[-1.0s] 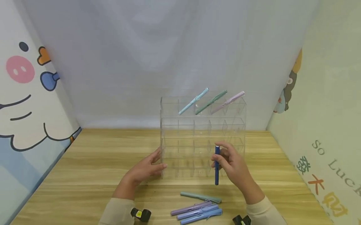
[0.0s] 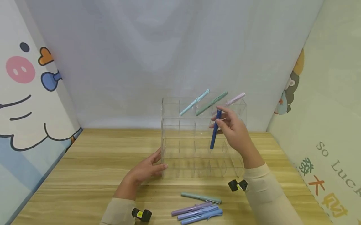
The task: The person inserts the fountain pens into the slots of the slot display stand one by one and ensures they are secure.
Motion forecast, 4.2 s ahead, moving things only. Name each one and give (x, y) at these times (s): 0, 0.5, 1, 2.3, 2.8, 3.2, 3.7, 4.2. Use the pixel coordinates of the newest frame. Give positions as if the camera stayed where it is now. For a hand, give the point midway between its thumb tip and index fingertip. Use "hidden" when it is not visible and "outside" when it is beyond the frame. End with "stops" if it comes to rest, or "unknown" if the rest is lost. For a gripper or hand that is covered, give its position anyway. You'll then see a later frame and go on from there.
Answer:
dark blue fountain pen: (215, 129) (211, 108) (204, 114) (195, 123) stops
right hand: (211, 113) (215, 97) (208, 104) (200, 113) (201, 113) (202, 114) (201, 114) (211, 112)

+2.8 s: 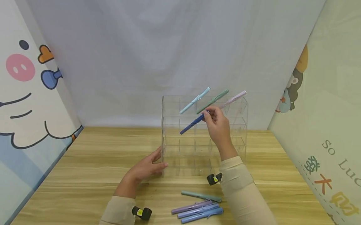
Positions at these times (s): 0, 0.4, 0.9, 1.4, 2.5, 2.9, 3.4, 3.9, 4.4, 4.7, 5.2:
light sage green fountain pen: (201, 196) (201, 196) (201, 196) (201, 196) (201, 196) (201, 196) (201, 196) (201, 195) (201, 192) (200, 185) (199, 178)
right hand: (201, 111) (202, 112) (202, 113) (212, 110) (222, 139) (211, 161) (209, 189) (211, 193) (212, 186) (207, 178) (198, 171)

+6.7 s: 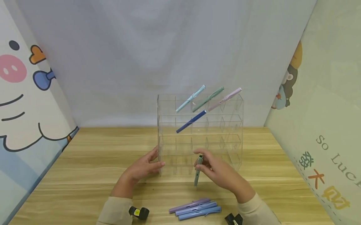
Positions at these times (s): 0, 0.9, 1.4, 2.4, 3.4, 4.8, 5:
light sage green fountain pen: (199, 170) (222, 140) (232, 123) (214, 118) (207, 121) stops
right hand: (192, 156) (229, 128) (243, 119) (222, 109) (216, 111) (234, 115) (237, 119)

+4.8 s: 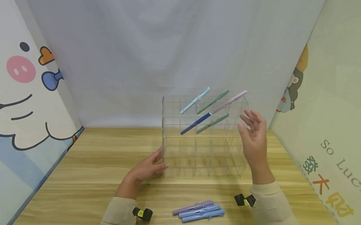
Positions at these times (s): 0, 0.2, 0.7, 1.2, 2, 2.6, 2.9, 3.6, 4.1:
purple fountain pen: (193, 207) (193, 207) (193, 207) (193, 207) (193, 207) (191, 208) (191, 207) (195, 194) (207, 181)
right hand: (240, 117) (243, 122) (245, 131) (225, 144) (206, 193) (205, 197) (205, 196) (202, 182) (201, 171)

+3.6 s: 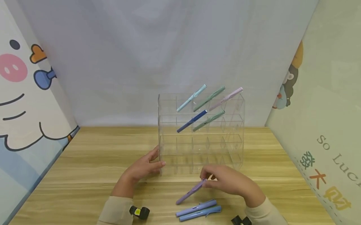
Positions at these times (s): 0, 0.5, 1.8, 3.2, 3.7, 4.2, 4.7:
purple fountain pen: (192, 191) (204, 178) (198, 175) (246, 122) (243, 109) (230, 116) (226, 119)
right hand: (199, 179) (198, 169) (190, 165) (254, 113) (251, 102) (236, 107) (231, 110)

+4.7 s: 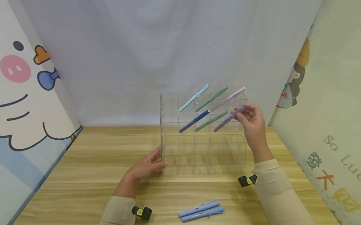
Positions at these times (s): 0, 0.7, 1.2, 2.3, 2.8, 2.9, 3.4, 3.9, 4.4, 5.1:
right hand: (234, 110) (234, 111) (235, 112) (247, 112) (256, 120) (254, 123) (231, 141) (208, 171) (206, 194) (207, 200)

